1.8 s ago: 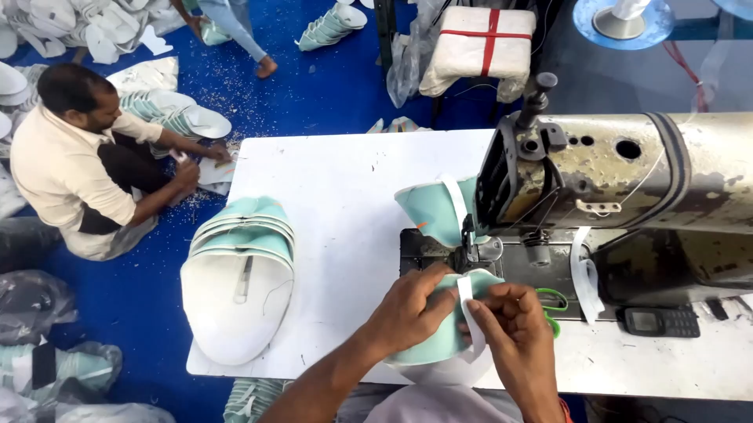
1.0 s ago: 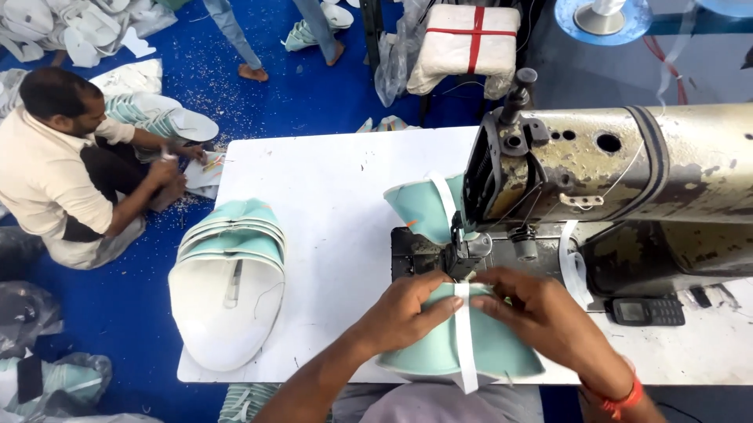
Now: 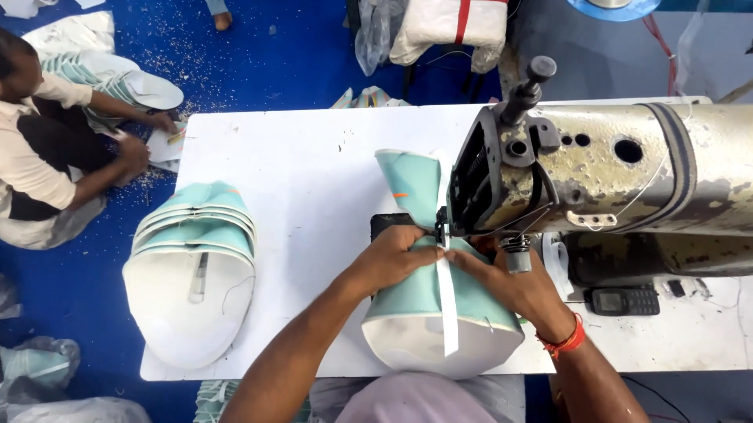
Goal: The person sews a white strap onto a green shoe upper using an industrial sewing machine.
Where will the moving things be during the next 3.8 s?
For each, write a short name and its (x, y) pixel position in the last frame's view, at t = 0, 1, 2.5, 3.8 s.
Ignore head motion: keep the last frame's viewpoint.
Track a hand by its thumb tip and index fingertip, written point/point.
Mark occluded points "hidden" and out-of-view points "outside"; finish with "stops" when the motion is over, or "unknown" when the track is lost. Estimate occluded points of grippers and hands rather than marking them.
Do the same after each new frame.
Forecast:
green shoe upper: (412, 184) (412, 184) (412, 184) (374, 242)
green shoe upper: (442, 308) (447, 315) (459, 293) (485, 260)
white strap: (447, 301) (450, 303) (460, 276) (445, 246)
green-handled scissors: (533, 313) (533, 313) (533, 313) (475, 331)
left hand: (440, 253)/(441, 252) (445, 280)/(442, 248) (440, 252)/(440, 219) (443, 285)/(433, 258)
right hand: (455, 256)/(467, 249) (476, 258)/(496, 267) (502, 237)/(497, 216) (503, 367)/(507, 351)

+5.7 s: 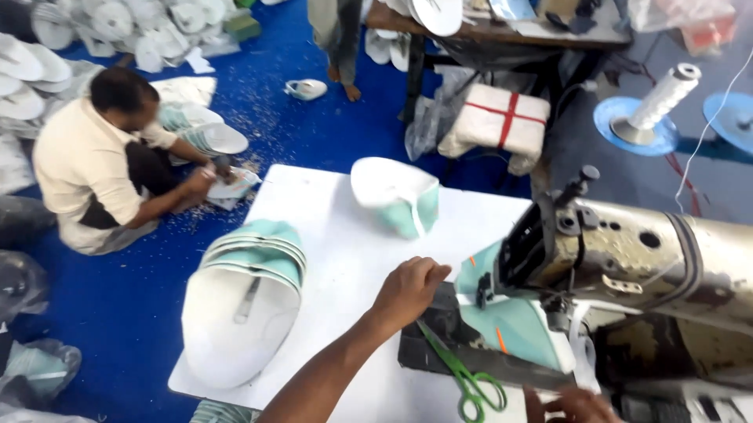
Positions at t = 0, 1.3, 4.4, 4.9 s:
green shoe upper: (512, 317) (456, 254) stops
left hand: (445, 269)/(434, 278) (462, 295)/(469, 310) (462, 357)/(466, 352) (468, 349)/(447, 330)

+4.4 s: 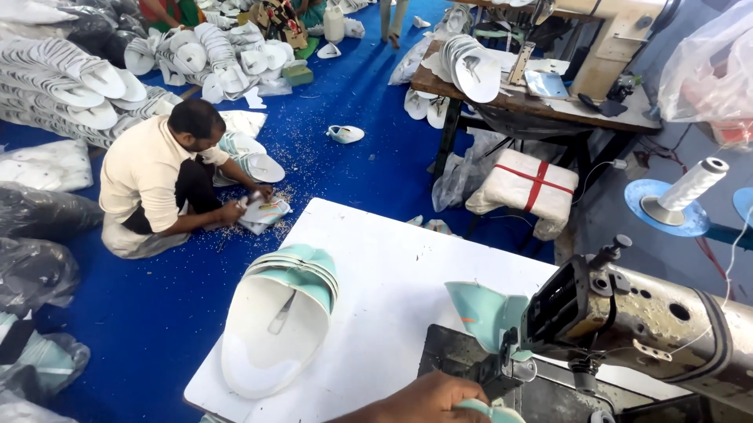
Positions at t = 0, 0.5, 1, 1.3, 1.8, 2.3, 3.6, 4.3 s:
green shoe upper: (492, 412) (494, 409) outside outside outside outside outside outside
left hand: (483, 420)/(485, 417) (488, 413)/(467, 389) (490, 412)/(474, 380) (482, 400)/(477, 392) (489, 409)/(480, 399) (488, 415)/(479, 408) (493, 377)/(495, 378) (494, 371)/(499, 374)

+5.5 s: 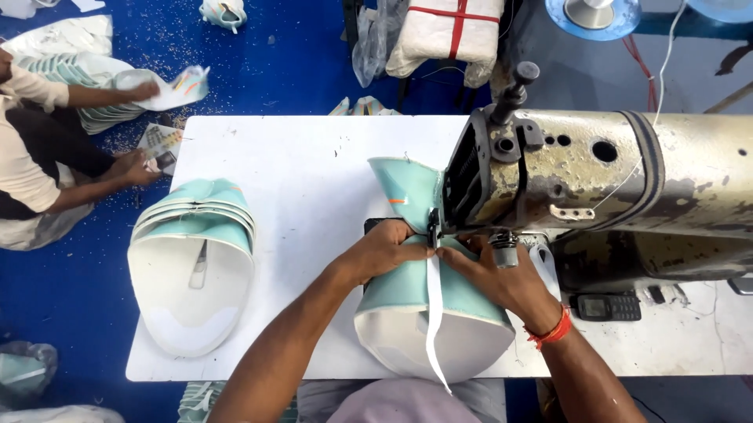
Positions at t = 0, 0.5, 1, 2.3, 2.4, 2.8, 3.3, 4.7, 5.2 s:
green shoe upper: (407, 190) (407, 190) (407, 190) (350, 248) (349, 253) (350, 256) (361, 252) (340, 231) (348, 179)
green shoe upper: (434, 308) (437, 307) (441, 291) (474, 275) (476, 270) (477, 267) (471, 267) stops
white strap: hidden hidden hidden hidden hidden hidden hidden (373, 249) (388, 239)
white strap: (434, 317) (436, 313) (452, 301) (442, 241) (439, 243) (439, 244) (444, 250) stops
green-handled scissors: hidden (432, 309) (432, 309) (441, 319) (439, 321) (441, 340) (433, 315) (429, 312) (418, 312)
left hand: (432, 254)/(438, 250) (437, 270)/(437, 248) (437, 260)/(432, 229) (442, 275)/(442, 247) (444, 274)/(441, 246) (446, 275)/(430, 243) (402, 255)/(370, 201) (355, 249)/(360, 237) (360, 231)/(371, 224)
right hand: (455, 266)/(449, 251) (464, 253)/(479, 256) (473, 241)/(467, 230) (440, 367)/(441, 348) (444, 351)/(447, 326) (448, 345)/(454, 327) (447, 351)/(459, 344) (441, 355)/(419, 357) (418, 347)/(436, 348)

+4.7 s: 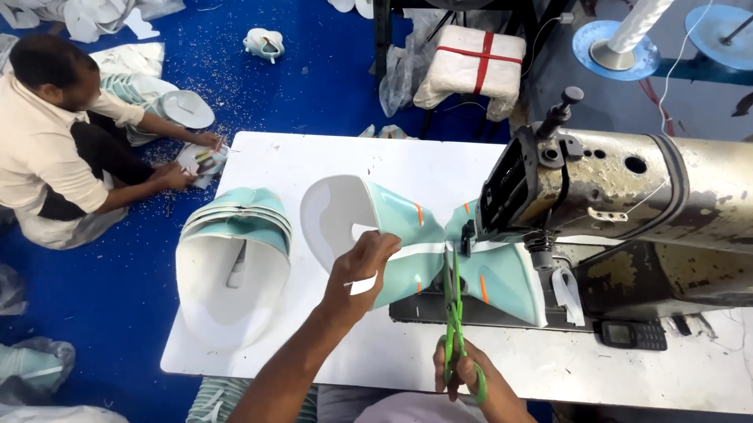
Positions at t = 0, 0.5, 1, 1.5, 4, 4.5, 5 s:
green shoe upper: (374, 235) (386, 187) (357, 115) hidden hidden hidden hidden
green shoe upper: (499, 270) (499, 270) (489, 261) (441, 221) (433, 214) stops
green shoe upper: hidden hidden hidden hidden (219, 278) (237, 290) (360, 310)
white strap: (406, 251) (423, 240) hidden hidden hidden hidden hidden
white strap: (488, 246) (488, 246) (456, 243) (465, 220) (449, 210) stops
green-handled scissors: (454, 317) (437, 323) (431, 331) stops
left hand: (388, 252)/(395, 240) (397, 233)/(409, 226) (454, 222)/(452, 247) (444, 265)/(448, 275) (338, 258)/(341, 232) (207, 241)/(207, 231) (306, 307)/(308, 257)
right hand: (465, 359)/(439, 365) (437, 358)/(454, 361) (510, 300)/(558, 267) (505, 300)/(467, 265) unknown

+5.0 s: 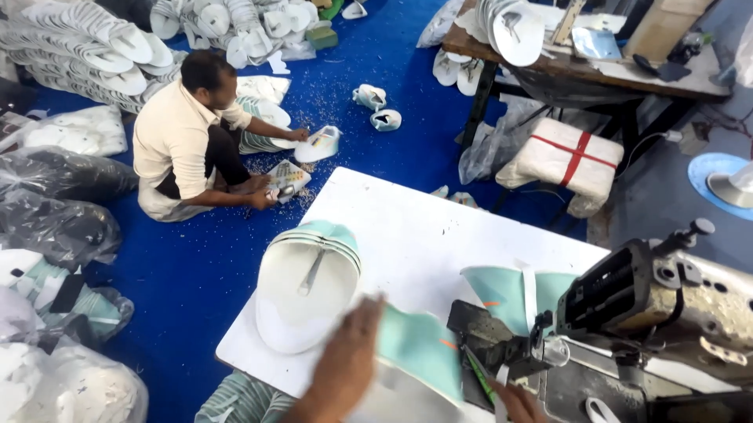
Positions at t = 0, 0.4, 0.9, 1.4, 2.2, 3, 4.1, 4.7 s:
green shoe upper: (414, 367) outside outside outside outside outside (514, 408) (514, 400)
white strap: hidden hidden hidden hidden outside outside (517, 402) (518, 396)
left hand: (361, 346)/(376, 298) (494, 400)/(484, 362) (538, 403)/(524, 394) (524, 419)/(532, 420) (509, 385)/(498, 386) (519, 405)/(518, 398) (519, 351)/(516, 360) (521, 364)/(517, 349)

